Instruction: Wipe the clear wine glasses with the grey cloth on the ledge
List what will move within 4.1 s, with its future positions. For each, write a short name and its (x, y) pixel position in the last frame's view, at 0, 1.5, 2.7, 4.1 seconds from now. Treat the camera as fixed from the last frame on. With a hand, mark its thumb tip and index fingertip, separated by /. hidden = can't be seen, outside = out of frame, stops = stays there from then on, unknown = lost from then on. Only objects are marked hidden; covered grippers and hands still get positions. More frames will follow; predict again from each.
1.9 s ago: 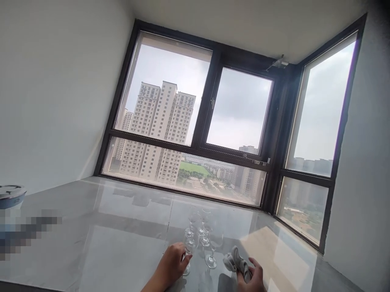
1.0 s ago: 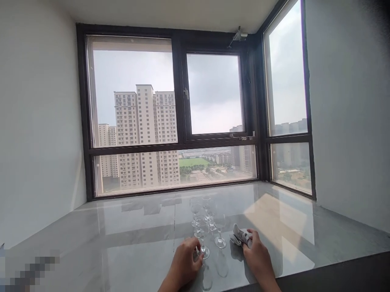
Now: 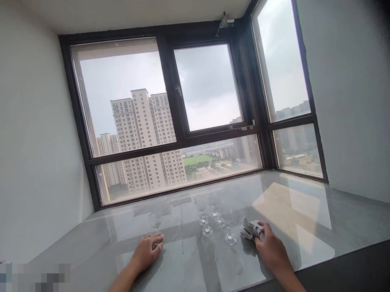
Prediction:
clear wine glass: (156, 225) (148, 223) stops
clear wine glass: (205, 220) (142, 246) (143, 235) (143, 235)
clear wine glass: (202, 208) (202, 208) (201, 213) (132, 253)
left hand: (159, 248)/(163, 240) (161, 260)/(158, 248) (212, 237)/(209, 227) outside/(202, 277)

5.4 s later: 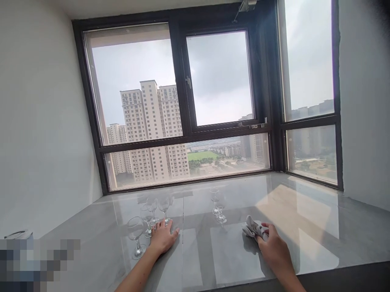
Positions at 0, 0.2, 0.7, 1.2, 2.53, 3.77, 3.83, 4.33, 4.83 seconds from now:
clear wine glass: (221, 208) (221, 208) (221, 208) (220, 207) (165, 224) stops
clear wine glass: (216, 200) (216, 200) (216, 200) (216, 200) (216, 200) hidden hidden hidden (195, 243)
left hand: (177, 229)/(171, 221) (177, 229)/(170, 220) (196, 244)/(190, 230) (234, 231)/(227, 218) (217, 245)/(210, 228) unknown

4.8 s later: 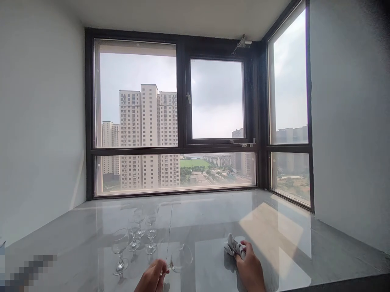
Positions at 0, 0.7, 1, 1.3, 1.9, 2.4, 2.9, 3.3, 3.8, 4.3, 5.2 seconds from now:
grey cloth: (234, 247) (232, 247) (232, 247) (232, 247) (230, 247) (230, 248) (211, 251) (198, 227) (202, 236) (216, 241) (215, 240)
clear wine glass: (179, 258) (196, 232) (194, 230) (195, 229) (194, 227) (192, 228) (197, 232) (195, 236) (196, 234) (191, 233) (190, 234)
left hand: (163, 269)/(165, 276) (186, 241)/(189, 235) (186, 242)/(189, 236) (186, 242)/(189, 238) (186, 242)/(190, 238) (186, 243)/(189, 237) (187, 246)/(192, 239) (187, 247)/(195, 244) (188, 241)/(191, 241) (188, 244)/(192, 242) (191, 249)/(193, 250)
right hand: (239, 251)/(239, 243) (237, 252)/(239, 241) (236, 252)/(237, 241) (235, 251)/(238, 241) (236, 254)/(236, 240) (235, 253)/(236, 240) (219, 257)/(218, 237) (206, 228)/(204, 212) (203, 235)/(211, 225) (222, 244)/(226, 229) (225, 243)/(227, 229)

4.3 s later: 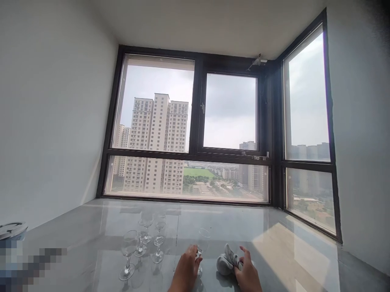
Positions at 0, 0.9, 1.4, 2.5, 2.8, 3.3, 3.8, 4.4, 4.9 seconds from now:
grey cloth: (227, 260) (226, 258) (227, 258) (227, 257) (229, 255) (228, 258) (226, 261) (233, 259) (236, 258)
clear wine glass: (158, 243) (158, 243) (158, 243) (161, 231) (215, 261) (212, 249) (216, 250) (217, 252) (219, 258)
clear wine glass: (202, 246) (201, 247) (210, 229) stops
left hand: (197, 259)/(201, 257) (201, 264)/(203, 266) (210, 273)/(212, 257) (166, 247)/(160, 237) (200, 263)/(207, 248) (204, 254)/(206, 244) (205, 256)/(209, 246) (206, 259)/(209, 252) (208, 261)/(212, 257)
right hand: (234, 264)/(239, 247) (238, 264)/(239, 247) (237, 263)/(239, 247) (238, 261)/(241, 247) (238, 262)/(242, 247) (236, 262)/(240, 247) (229, 262)/(233, 244) (232, 255)/(239, 244) (235, 255)/(241, 247)

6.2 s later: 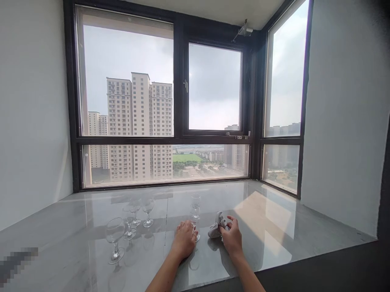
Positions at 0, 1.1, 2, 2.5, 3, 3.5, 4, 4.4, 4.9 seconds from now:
clear wine glass: (147, 209) (147, 209) (148, 208) (150, 209) (158, 209) (204, 223) (204, 221) (207, 227) (204, 222)
clear wine glass: (196, 222) (199, 217) (198, 214) stops
left hand: (195, 232)/(195, 228) (196, 234)/(200, 230) (157, 220)/(156, 216) (157, 216)/(150, 214) (158, 216)/(155, 213) (195, 228)/(202, 215) (195, 229)/(199, 221) (195, 234)/(200, 229) (199, 231)/(200, 235)
right hand: (220, 224)/(227, 218) (220, 224)/(227, 217) (220, 224)/(227, 218) (220, 224)/(226, 218) (220, 224)/(226, 218) (219, 223)/(227, 217) (214, 226)/(218, 214) (221, 220)/(227, 214) (222, 221)/(230, 218)

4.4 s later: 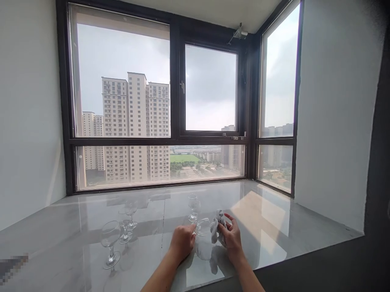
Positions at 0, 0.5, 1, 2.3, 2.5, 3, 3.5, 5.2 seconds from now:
grey cloth: (218, 225) (217, 225) (218, 225) (216, 226) (216, 225) (216, 226) (219, 240) (217, 252)
clear wine glass: (110, 241) (110, 241) (110, 241) (110, 241) (110, 240) (134, 243) (179, 250) (183, 213)
clear wine glass: (204, 228) (201, 223) (197, 226) (199, 227) stops
left hand: (192, 236)/(197, 230) (197, 233)/(197, 237) (197, 235)/(196, 241) (106, 247)/(80, 241) (114, 244)/(95, 243) (137, 248)/(136, 239) (174, 266)/(176, 247) (181, 227)/(182, 223)
right hand: (218, 220)/(224, 214) (219, 222)/(227, 218) (220, 222)/(228, 219) (219, 222)/(226, 219) (219, 223)/(226, 219) (220, 223)/(227, 220) (217, 240)/(226, 231) (228, 258)/(224, 232)

